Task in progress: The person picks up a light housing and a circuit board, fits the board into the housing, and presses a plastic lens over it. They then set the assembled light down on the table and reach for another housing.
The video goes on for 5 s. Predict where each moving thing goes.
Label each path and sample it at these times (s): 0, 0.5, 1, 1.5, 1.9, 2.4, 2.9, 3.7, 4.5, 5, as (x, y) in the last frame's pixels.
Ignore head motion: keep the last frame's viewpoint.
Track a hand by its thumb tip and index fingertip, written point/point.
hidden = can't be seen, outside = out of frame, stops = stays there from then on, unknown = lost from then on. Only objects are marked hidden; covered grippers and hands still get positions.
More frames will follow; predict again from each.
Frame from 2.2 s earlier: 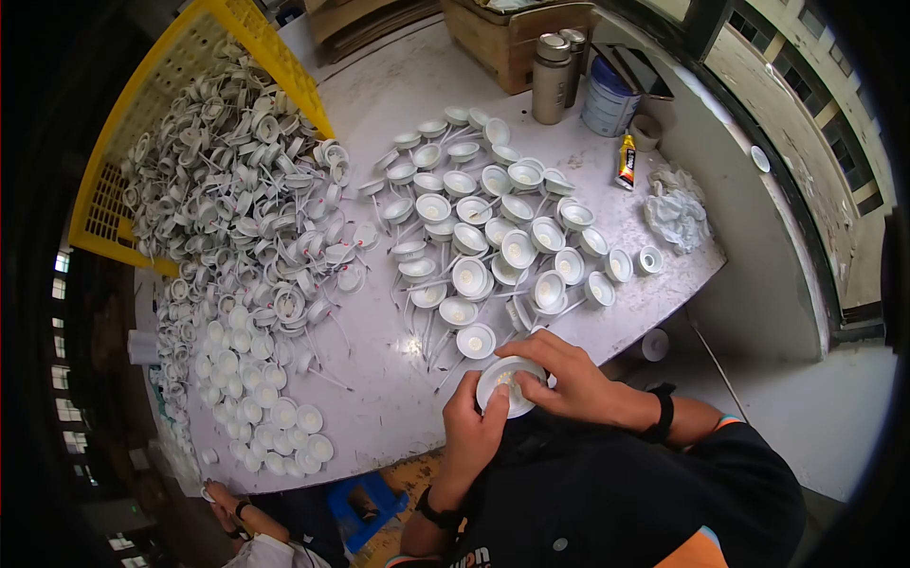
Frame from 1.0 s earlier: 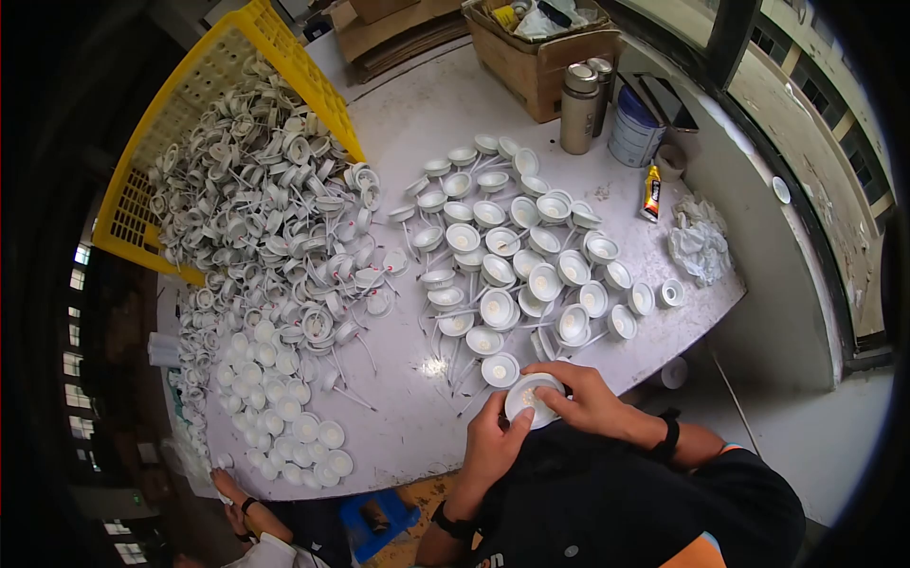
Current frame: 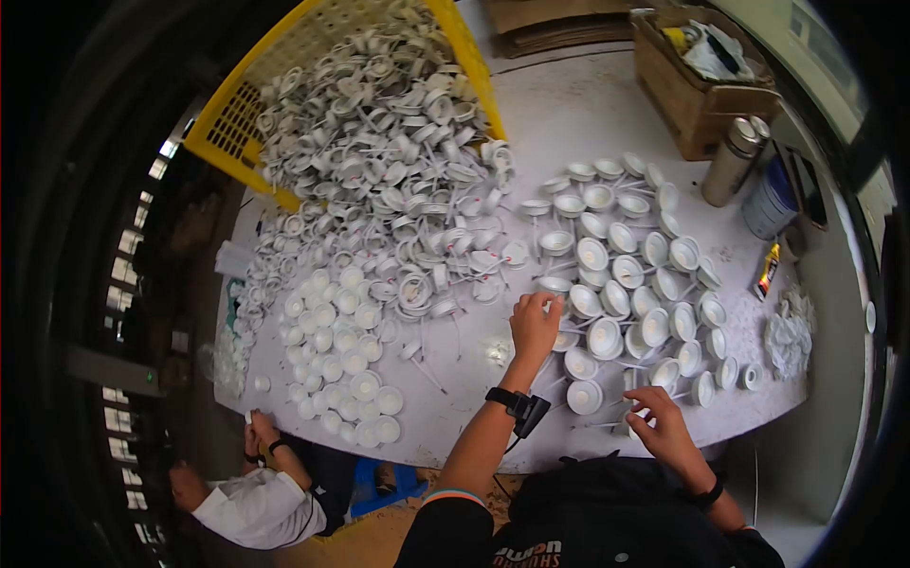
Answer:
white round light housing: (442, 305) (439, 313) (538, 475) (617, 459) (642, 451) (664, 442) (661, 439) (644, 455) (643, 456) (647, 423)
white plastic lens cup: hidden hidden hidden hidden (748, 375) (748, 375) (745, 374) (624, 429) (612, 432) (612, 406)
left hand: (558, 301)/(550, 300) (444, 314)/(441, 325) (526, 470)/(523, 461) (596, 471)/(585, 443) (612, 459)/(611, 450) (629, 444)/(627, 438) (629, 443)/(628, 440) (620, 463)/(622, 438) (629, 458)/(632, 433) (636, 430)/(629, 416)
right hand: (630, 419)/(628, 396) (608, 434)/(607, 411) (560, 458)/(558, 424) (609, 455)/(608, 434) (612, 459)/(620, 428) (747, 385)/(767, 367) (747, 382)/(764, 367) (647, 476)/(666, 419) (656, 453)/(651, 424) (660, 424)/(659, 393)

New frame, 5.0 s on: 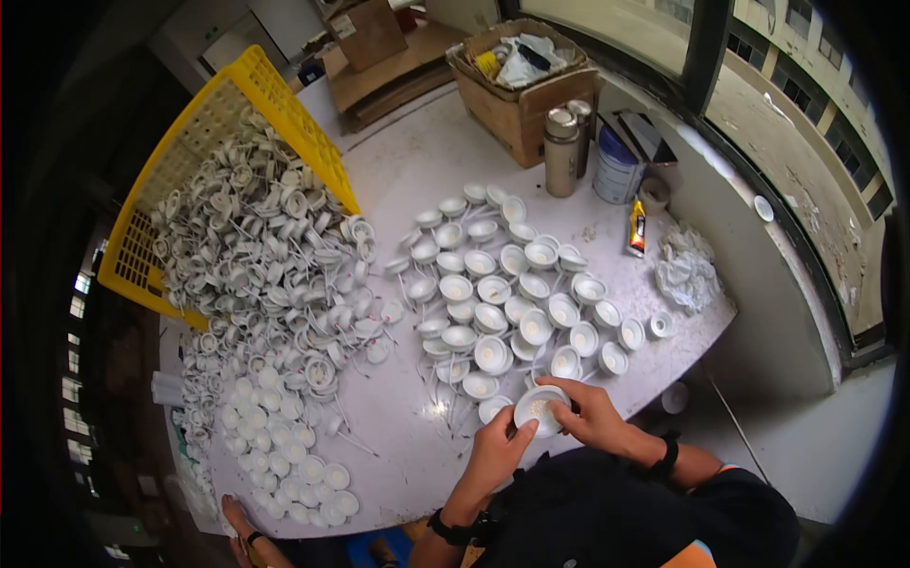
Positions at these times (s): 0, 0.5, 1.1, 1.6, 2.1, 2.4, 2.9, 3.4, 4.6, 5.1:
white round light housing: (542, 410) (449, 255) (481, 244) stops
white round light housing: (333, 425) hidden hidden (325, 424) (354, 434) (480, 460) (545, 441) (554, 422) (537, 431) (545, 432)
white plastic lens cup: (542, 410) (450, 278) (492, 275) (492, 275) (492, 275) (492, 275) hidden hidden hidden hidden
white plastic lens cup: hidden hidden hidden hidden hidden hidden (665, 333) (666, 321) (543, 426) (545, 431)
left hand: (534, 420)/(527, 411) (447, 260)/(437, 267) (463, 241)/(449, 234) (332, 421)/(318, 418) (361, 434)/(343, 422) (487, 476)/(450, 426) (535, 463)/(529, 448) (538, 446)/(533, 426) (533, 450)/(529, 429) (538, 446)/(537, 431)
right hand: (554, 406)/(542, 381) (563, 349)/(558, 329) (571, 353)/(565, 336) (543, 391)/(530, 373) (501, 445)/(489, 422) (489, 452)/(482, 428) (530, 453)/(529, 427) (655, 333)/(667, 309) (547, 450)/(536, 400) (552, 423)/(541, 398)

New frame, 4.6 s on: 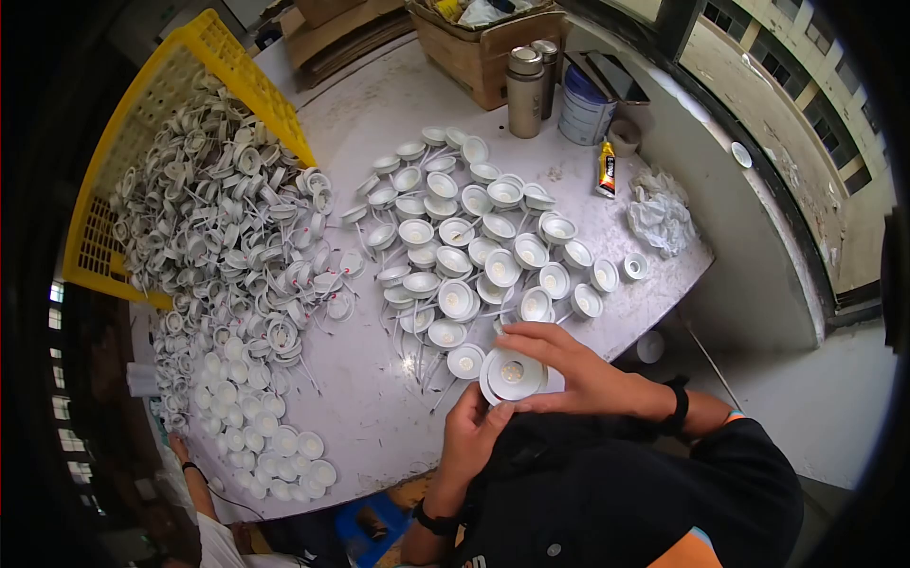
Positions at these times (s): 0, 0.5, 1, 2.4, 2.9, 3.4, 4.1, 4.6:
white round light housing: (510, 378) (519, 379) (520, 385) (451, 223) (461, 220) stops
white round light housing: hidden hidden hidden hidden hidden (304, 309) (449, 385) (495, 413)
white plastic lens cup: (516, 371) (519, 377) (521, 385) (451, 221) (461, 220) stops
left hand: (507, 401)/(502, 377) (513, 396)/(511, 379) (512, 383)/(502, 383) (447, 224)/(431, 231) (436, 224)/(424, 224) (307, 314)/(301, 320) (453, 421)/(446, 402) (477, 434)/(474, 412)
right hand: (524, 400)/(506, 343) (526, 369)/(513, 341) (532, 378)/(515, 350) (539, 316)/(530, 301) (536, 317)/(526, 303) (502, 349)/(493, 333) (450, 383)/(436, 359) (486, 407)/(472, 385)

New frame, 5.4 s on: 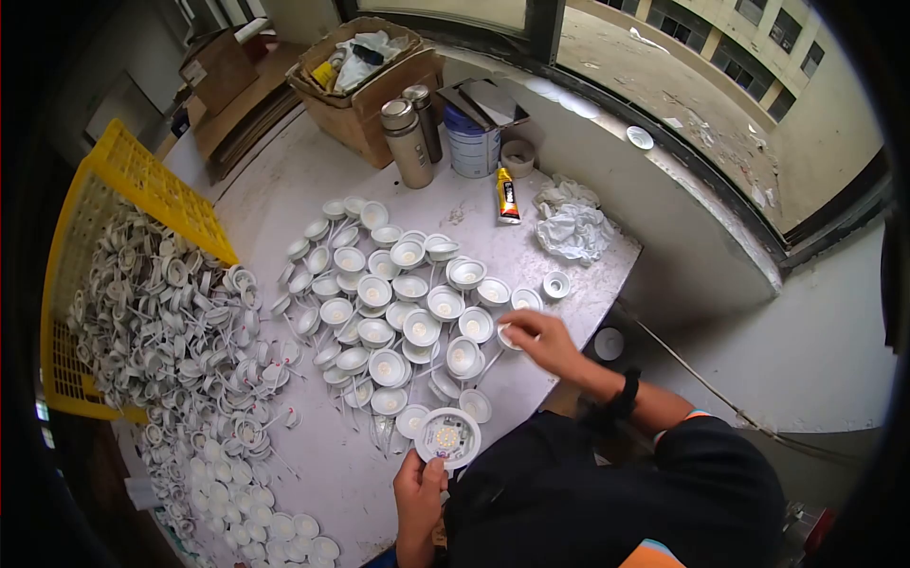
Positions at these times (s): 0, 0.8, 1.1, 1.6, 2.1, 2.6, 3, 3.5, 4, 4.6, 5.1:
white round light housing: (446, 439) (443, 430) (438, 433) (428, 443) (446, 440) (447, 442) (431, 450) (433, 393) (390, 309) stops
white plastic lens cup: (556, 285) (553, 281) (427, 434) (418, 446) (440, 442) (442, 444) (428, 451) (432, 393) (389, 309) stops
left hand: (441, 457)/(444, 450) (432, 449)/(441, 442) (438, 455)/(435, 442) (430, 462)/(436, 452) (443, 452)/(438, 443) (440, 448)/(431, 446) (422, 442)/(416, 433) (428, 409)/(420, 403) (388, 314)/(379, 326) (271, 408)/(273, 402) (260, 440)/(260, 452)
right hand: (506, 333)/(500, 320) (551, 294)/(555, 275) (465, 440)/(437, 403) (445, 440)/(422, 400) (450, 430)/(433, 407) (450, 432)/(433, 412) (442, 443)/(425, 422) (439, 394)/(427, 367) (469, 373)/(460, 360) (458, 385)/(447, 376) (431, 432)/(418, 422)

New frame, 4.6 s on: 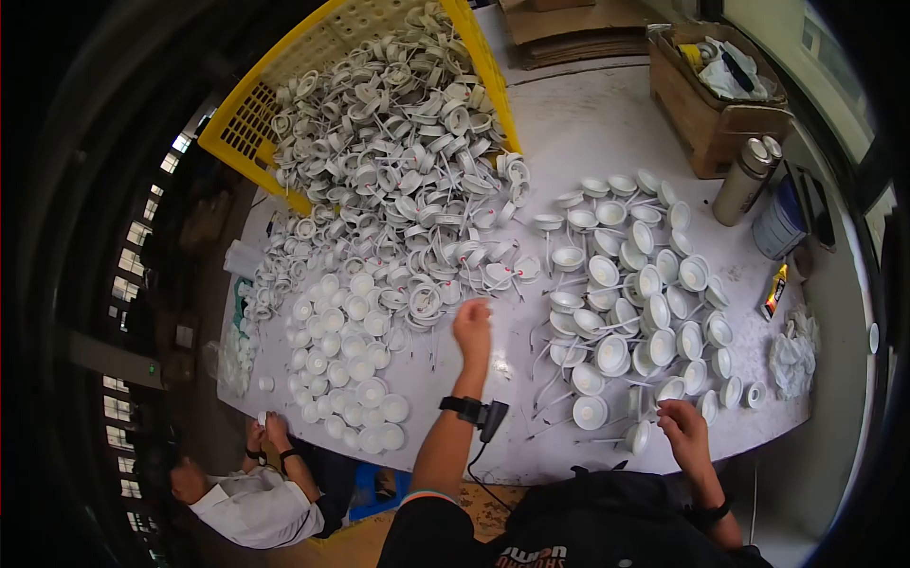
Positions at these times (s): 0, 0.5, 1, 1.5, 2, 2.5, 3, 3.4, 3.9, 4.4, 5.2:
white round light housing: (424, 301) (422, 301) (430, 357) (610, 485) (633, 474) (629, 460) (637, 458) (649, 447) (646, 466) (650, 473) (597, 268)
white plastic lens cup: hidden hidden hidden hidden (776, 415) (768, 402) (762, 393) (745, 419) (671, 476) (662, 480) (604, 267)
left hand: (480, 304)/(486, 301) (424, 313)/(412, 320) (420, 355)/(421, 360) (596, 468)/(591, 457) (610, 472)/(610, 467) (617, 461)/(615, 457) (621, 462)/(621, 454) (626, 449)/(629, 449) (626, 470)/(632, 457) (636, 478)/(633, 466) (589, 267)/(575, 275)
right hand: (663, 419)/(661, 405) (620, 442)/(618, 426) (632, 452)/(630, 435) (611, 478)/(606, 455) (618, 481)/(625, 452) (751, 405)/(760, 392) (749, 402)/(766, 385) (723, 433)/(746, 400) (644, 490)/(668, 439) (656, 469)/(659, 441) (673, 416)/(673, 401)

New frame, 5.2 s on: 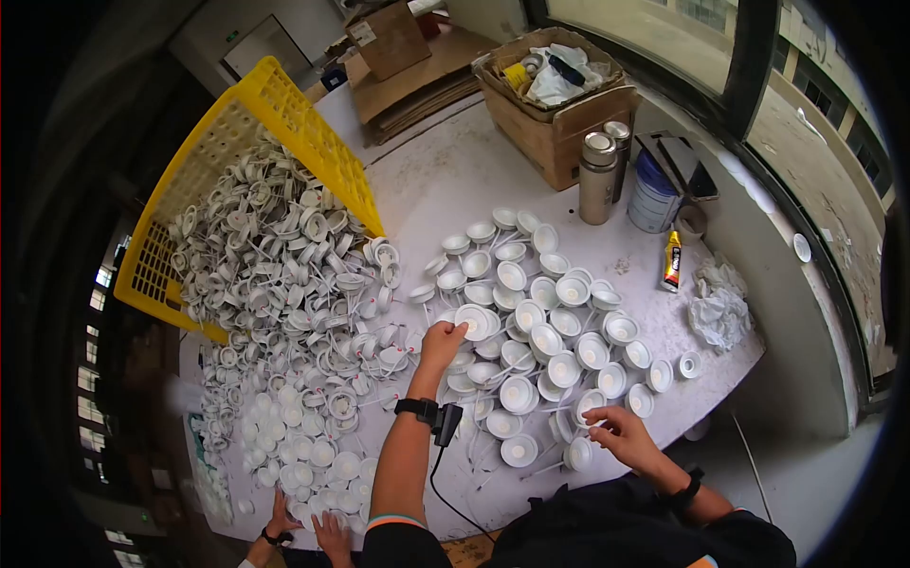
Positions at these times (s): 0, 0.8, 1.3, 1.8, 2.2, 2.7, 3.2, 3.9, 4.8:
white round light housing: hidden (392, 392) (410, 424) (508, 507) (527, 499) (549, 487) (558, 483) (546, 484) (545, 476)
left hand: (465, 324)/(457, 335) (397, 396)/(391, 390) (410, 432)/(414, 428) (478, 543)/(488, 525) (507, 525)/(514, 516) (539, 508)/(539, 502) (546, 505)/(545, 495) (537, 506)/(539, 497) (534, 500)/(537, 492)
right hand: (591, 431)/(585, 417) (573, 440)/(566, 425) (538, 479)/(529, 463) (489, 517)/(486, 492) (511, 520)/(508, 491) (641, 403)/(635, 395) (686, 372)/(694, 347) (687, 374)/(696, 352) (691, 359)/(697, 340)

